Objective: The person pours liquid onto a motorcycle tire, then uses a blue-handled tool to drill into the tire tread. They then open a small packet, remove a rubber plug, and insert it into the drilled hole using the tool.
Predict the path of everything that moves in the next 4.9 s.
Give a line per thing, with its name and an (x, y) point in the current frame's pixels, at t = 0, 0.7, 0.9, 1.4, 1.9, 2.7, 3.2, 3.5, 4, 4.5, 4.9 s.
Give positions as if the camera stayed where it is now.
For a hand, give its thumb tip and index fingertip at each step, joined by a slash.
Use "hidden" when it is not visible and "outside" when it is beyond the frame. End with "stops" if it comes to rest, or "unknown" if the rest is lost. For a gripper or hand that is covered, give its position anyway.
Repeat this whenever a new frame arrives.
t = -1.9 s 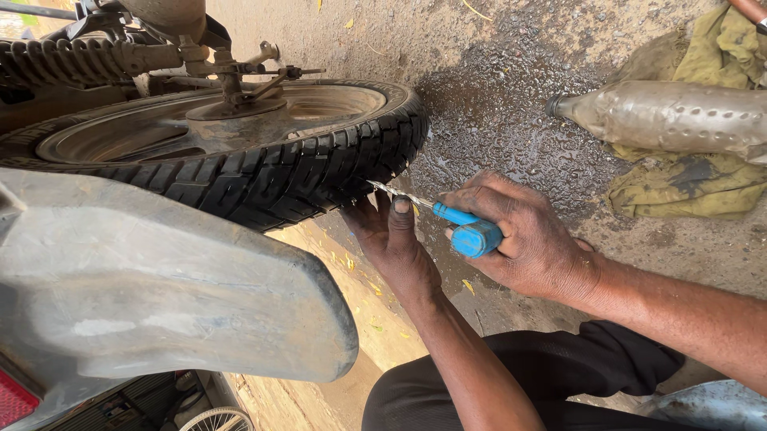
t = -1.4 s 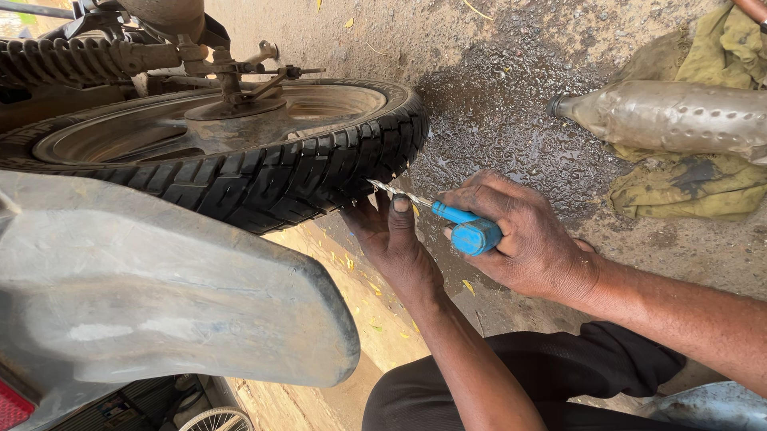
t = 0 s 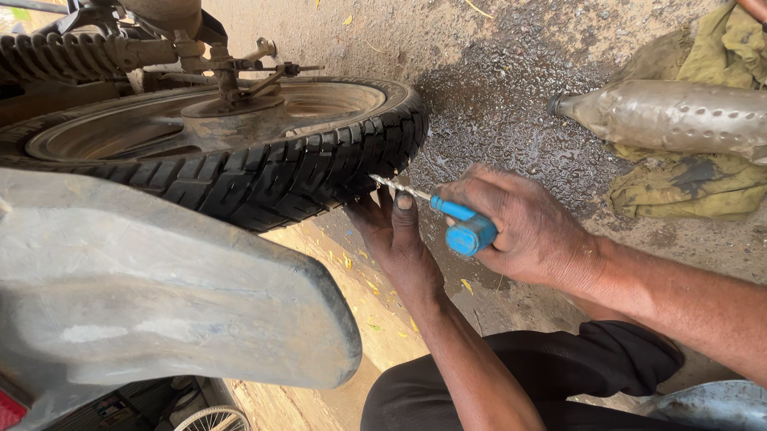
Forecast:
blue T-handled tire reamer: (455, 215) (452, 193) (452, 188) (445, 184) (445, 185) (431, 192) (420, 197) (422, 196) (424, 194) (428, 177) (431, 169)
dirty plastic bottle with black cap: (672, 117) (672, 117) (672, 117) (691, 113) (665, 154) (416, 391) (393, 384) (401, 388) (425, 378) (520, 329) (490, 271)
left hand: (407, 194)/(343, 182) (424, 195)/(346, 176) (416, 194)/(346, 177) (603, 119)/(610, 132) (619, 111)/(595, 119) (357, 340)/(381, 296) (333, 360)/(368, 311) (350, 367)/(356, 304) (369, 356)/(379, 291) (479, 299)/(444, 260) (519, 260)/(455, 238)
right hand: (455, 237)/(445, 194) (455, 213)/(449, 185) (458, 209)/(453, 180) (454, 208)/(453, 182) (455, 207)/(454, 181) (436, 209)/(445, 186) (431, 221)/(441, 195) (434, 220)/(447, 198) (433, 217)/(442, 193) (434, 201)/(438, 182) (436, 198)/(441, 172)

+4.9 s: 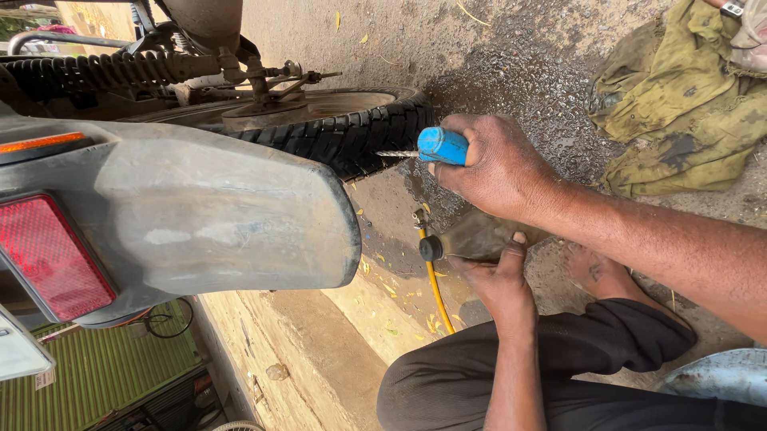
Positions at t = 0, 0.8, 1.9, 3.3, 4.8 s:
blue T-handled tire reamer: (431, 148) (443, 141) (457, 154) (462, 183) (460, 186)
dirty plastic bottle with black cap: (485, 236) (491, 231) (521, 202) stops
left hand: (518, 236)/(460, 221) (527, 229)/(477, 222) (395, 197)/(343, 195) (402, 168)/(347, 162) (401, 169)/(342, 165)
right hand: (436, 174)/(441, 152) (438, 167)/(448, 159) (447, 174)/(453, 162) (454, 197)/(455, 177) (450, 201)/(454, 183)

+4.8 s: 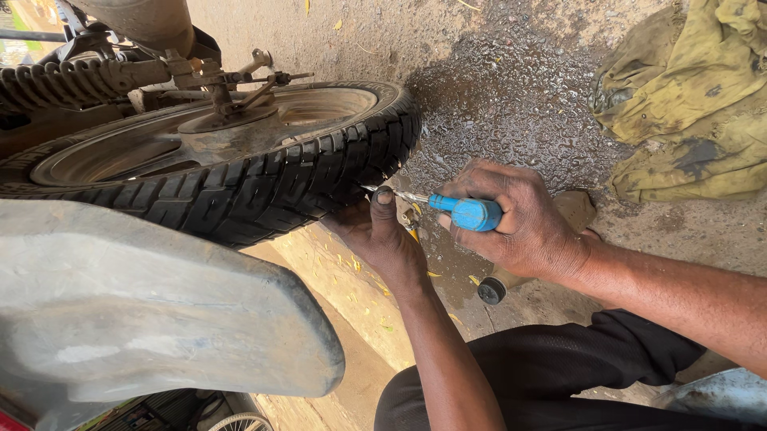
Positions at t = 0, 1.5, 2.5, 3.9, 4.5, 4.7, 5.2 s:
blue T-handled tire reamer: (455, 207) (447, 192) (451, 199) (431, 197) (434, 186) (432, 186) (427, 190)
dirty plastic bottle with black cap: (533, 249) (533, 249) (533, 249) (533, 249) (533, 249) (563, 249) outside
left hand: (387, 189)/(320, 180) (381, 188)/(321, 178) (384, 189)/(319, 176) (391, 191)/(326, 175) (551, 274)/(532, 232) (561, 224)/(544, 202) (435, 342)/(447, 296)
right hand: (445, 225)/(449, 203) (439, 214)/(443, 194) (441, 218)/(442, 197) (433, 218)/(434, 195) (433, 204)/(441, 188) (429, 202)/(439, 187) (433, 207)/(440, 192)

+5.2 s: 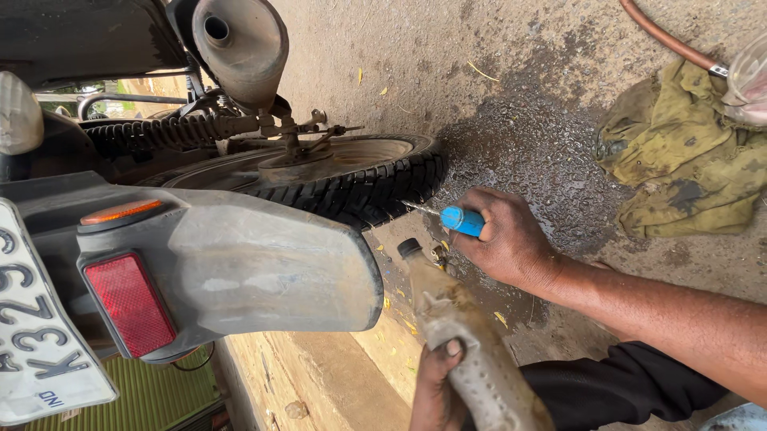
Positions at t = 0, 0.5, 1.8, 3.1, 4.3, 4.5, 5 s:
blue T-handled tire reamer: (452, 218) (451, 219) (452, 219) (452, 220) (474, 215) (486, 211) (478, 222)
dirty plastic bottle with black cap: (467, 345) (429, 333) (454, 315) (483, 287) (410, 268) stops
left hand: (456, 350)/(469, 316) (405, 345)/(424, 328) (466, 332)/(456, 311) (465, 307)/(460, 277) (416, 320)/(384, 276) (414, 334)/(384, 291) (417, 329)/(380, 278)
right hand: (456, 231)/(463, 219) (452, 235)/(457, 220) (454, 234)/(459, 218) (453, 237)/(458, 218) (466, 229)/(471, 217) (476, 227)/(480, 216) (471, 236)/(473, 222)

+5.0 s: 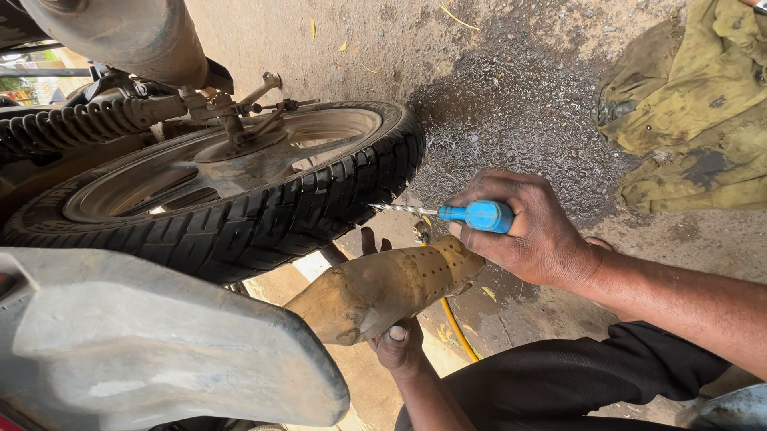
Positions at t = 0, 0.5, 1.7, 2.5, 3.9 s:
blue T-handled tire reamer: (464, 214) (458, 213) (459, 214) (461, 216) (444, 212)
left hand: (402, 335)/(356, 273) (403, 333)/(351, 263) (406, 330)/(359, 262) (402, 333)/(361, 273) (414, 319)/(378, 266)

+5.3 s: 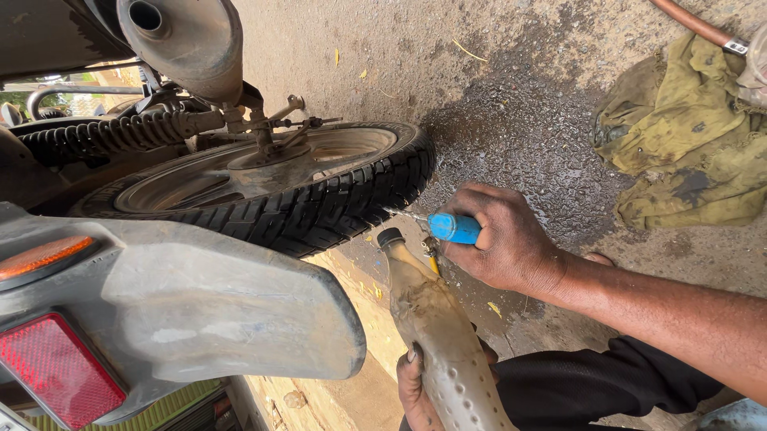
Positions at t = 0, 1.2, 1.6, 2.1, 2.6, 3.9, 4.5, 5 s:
blue T-handled tire reamer: (442, 225) (442, 219) (440, 212) (459, 197) (487, 212) (480, 218) (473, 194) (479, 197)
dirty plastic bottle with black cap: (441, 339) (506, 293) (510, 301) stops
left hand: (407, 355)/(451, 318) (539, 291)/(514, 280) (452, 322)/(435, 304) (374, 218)/(365, 196) (397, 219)/(385, 198) (361, 224)/(351, 202) (361, 218)/(352, 193) (351, 220)/(346, 189)
right hand: (445, 242)/(448, 224) (447, 235)/(451, 221) (447, 229)/(454, 215) (458, 213)/(461, 198) (489, 215)/(468, 183) (478, 224)/(465, 198) (469, 206)/(461, 185) (467, 214)/(465, 203)

